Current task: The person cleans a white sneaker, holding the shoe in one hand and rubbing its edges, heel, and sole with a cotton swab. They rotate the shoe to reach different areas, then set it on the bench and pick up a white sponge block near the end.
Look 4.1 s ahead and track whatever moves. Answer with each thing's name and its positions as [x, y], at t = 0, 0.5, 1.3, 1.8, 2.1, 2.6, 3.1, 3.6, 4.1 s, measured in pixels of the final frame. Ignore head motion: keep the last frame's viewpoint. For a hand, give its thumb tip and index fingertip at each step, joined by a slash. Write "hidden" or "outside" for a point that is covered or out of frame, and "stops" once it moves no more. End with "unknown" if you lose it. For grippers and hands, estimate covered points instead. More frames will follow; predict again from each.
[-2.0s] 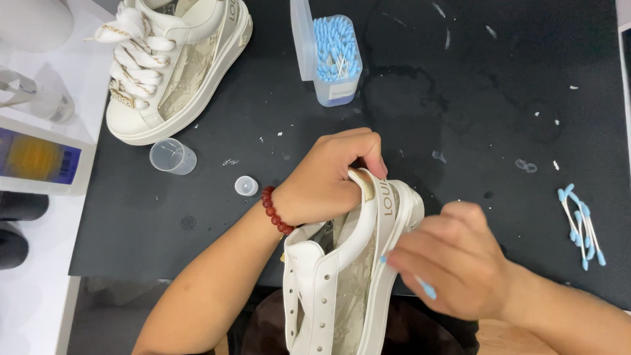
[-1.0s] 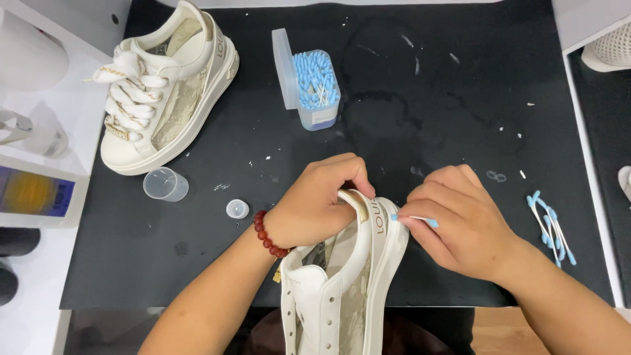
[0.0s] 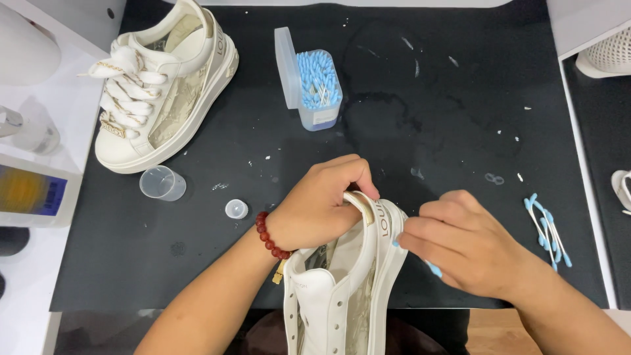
white sneaker without laces: [343, 286] [343, 287] [343, 289] [352, 348] outside outside outside outside outside
blue-tipped cotton swab: [417, 258] [410, 279] [416, 283] [489, 303] outside outside outside outside outside
left hand: [364, 205]/[369, 199] [365, 207]/[369, 201] [362, 206]/[368, 200] [367, 254]/[353, 253] [348, 321]/[331, 329] outside outside outside outside
right hand: [420, 245]/[405, 230] [409, 261]/[400, 249] [420, 263]/[409, 249] [453, 297]/[455, 290] outside outside outside outside outside

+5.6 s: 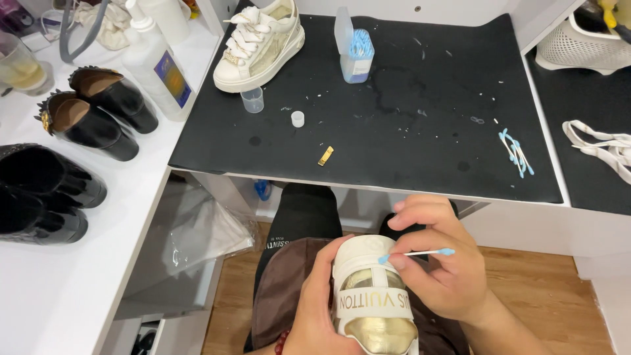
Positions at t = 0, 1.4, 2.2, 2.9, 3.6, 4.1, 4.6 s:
white sneaker without laces: [373, 301] [379, 300] [346, 281] [335, 254] [337, 244] [364, 183] [382, 157]
blue-tipped cotton swab: [417, 254] [405, 244] [429, 160] [492, 95] stops
white sponge block: hidden hidden [411, 148] [403, 141] [423, 149] [452, 156] [468, 152]
left hand: [380, 337]/[353, 240] [384, 324]/[354, 234] [352, 283]/[326, 222] [329, 245]/[312, 205] [328, 234]/[318, 201] [346, 125]/[360, 125] [387, 100]/[372, 113]
right hand: [391, 256]/[396, 251] [387, 251]/[395, 246] [418, 165]/[417, 166] [398, 154]/[406, 122] [426, 145]/[416, 140] [435, 154]/[446, 139] [451, 154]/[469, 138]

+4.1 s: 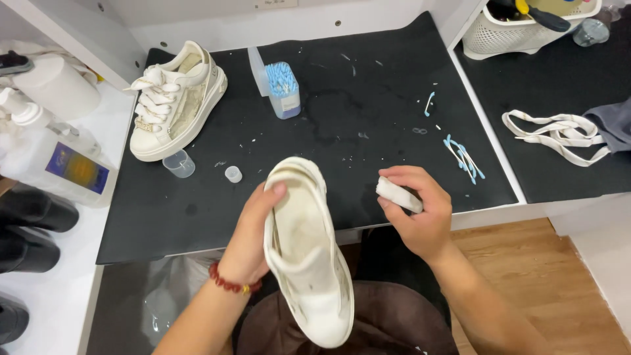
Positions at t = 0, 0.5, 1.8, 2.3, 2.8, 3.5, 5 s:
white sneaker without laces: [308, 251] [331, 202] stops
white sponge block: [399, 194] [417, 181] [406, 164] [404, 167] [401, 200] [361, 310] [371, 316]
small translucent white cap: [234, 175] [234, 175] [242, 192] [222, 218] [246, 239] [312, 323] [321, 332]
left hand: [279, 187]/[299, 177] [326, 138]/[317, 149] [252, 199]/[238, 177] [231, 225]/[214, 201] [251, 248]/[233, 230] [319, 343]/[304, 322] [322, 351]/[306, 337]
right hand: [382, 195]/[389, 179] [401, 186]/[414, 168] [412, 162]/[408, 145] [399, 173]/[410, 147] [403, 207]/[408, 188] [361, 332]/[367, 312] [369, 331]/[372, 309]

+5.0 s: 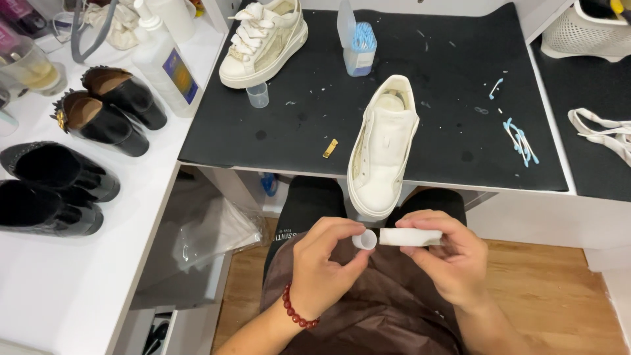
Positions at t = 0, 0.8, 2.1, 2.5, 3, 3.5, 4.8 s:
white sponge block: [410, 237] [420, 231] [446, 217] [455, 211] [459, 143] [463, 124] [451, 134]
small translucent white cap: [365, 240] [356, 231] [271, 131] [278, 123] stops
left hand: [367, 248]/[359, 228] [361, 240]/[350, 220] [275, 140]/[255, 114] [276, 168]/[262, 150] [278, 167]/[265, 153] [359, 97]/[353, 88] [299, 142]/[297, 133]
right hand: [406, 249]/[415, 226] [414, 246]/[427, 221] [441, 226]/[452, 204] [449, 221]/[461, 199] [453, 149]/[466, 131] [466, 122]/[466, 112] [451, 138]/[452, 121]

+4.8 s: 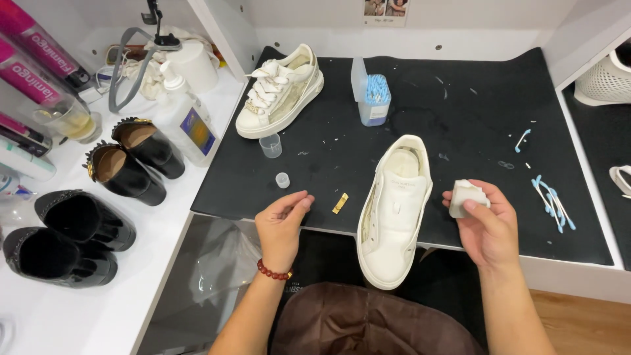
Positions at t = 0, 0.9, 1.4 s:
white sponge block: [468, 198] [509, 255] [500, 182]
left hand: [306, 202]/[305, 192] [345, 275]/[335, 244] [353, 260]/[337, 222]
right hand: [468, 203]/[468, 184] [511, 260]/[514, 240] [496, 184]/[516, 164]

